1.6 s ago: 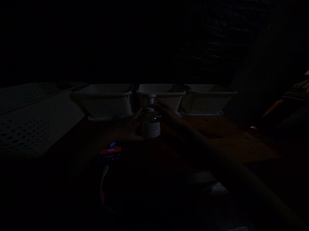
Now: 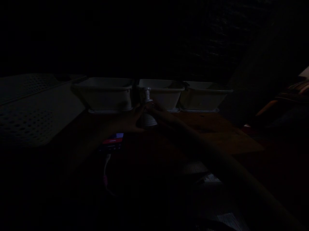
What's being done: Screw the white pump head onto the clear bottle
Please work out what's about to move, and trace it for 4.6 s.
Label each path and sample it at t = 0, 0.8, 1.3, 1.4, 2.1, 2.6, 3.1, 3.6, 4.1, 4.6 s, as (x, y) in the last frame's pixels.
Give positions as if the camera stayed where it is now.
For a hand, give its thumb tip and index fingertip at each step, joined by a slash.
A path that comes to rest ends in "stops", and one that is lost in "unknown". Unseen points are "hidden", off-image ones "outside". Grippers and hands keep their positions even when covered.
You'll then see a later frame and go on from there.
right hand: (146, 106)/(145, 102) (145, 107)/(145, 103) (147, 105)/(145, 101) (146, 105)/(144, 101) (147, 112)/(145, 100) (153, 125)/(143, 109) (152, 124)/(143, 106) (150, 121)/(144, 107) (150, 118)/(143, 107) (148, 113)/(143, 103)

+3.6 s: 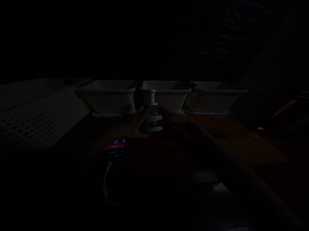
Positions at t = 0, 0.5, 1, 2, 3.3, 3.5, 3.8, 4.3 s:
right hand: (154, 125)/(148, 109) (154, 122)/(147, 110) (152, 117)/(146, 105) (154, 124)/(147, 105) (155, 126)/(147, 107) (155, 123)/(147, 107) (151, 117)/(147, 105) (152, 124)/(147, 107)

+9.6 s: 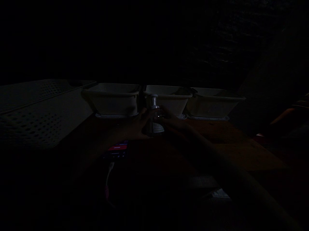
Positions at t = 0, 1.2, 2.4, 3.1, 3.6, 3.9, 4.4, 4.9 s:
right hand: (154, 118)/(154, 110) (154, 118)/(151, 111) (155, 121)/(152, 114) (156, 120)/(154, 115) stops

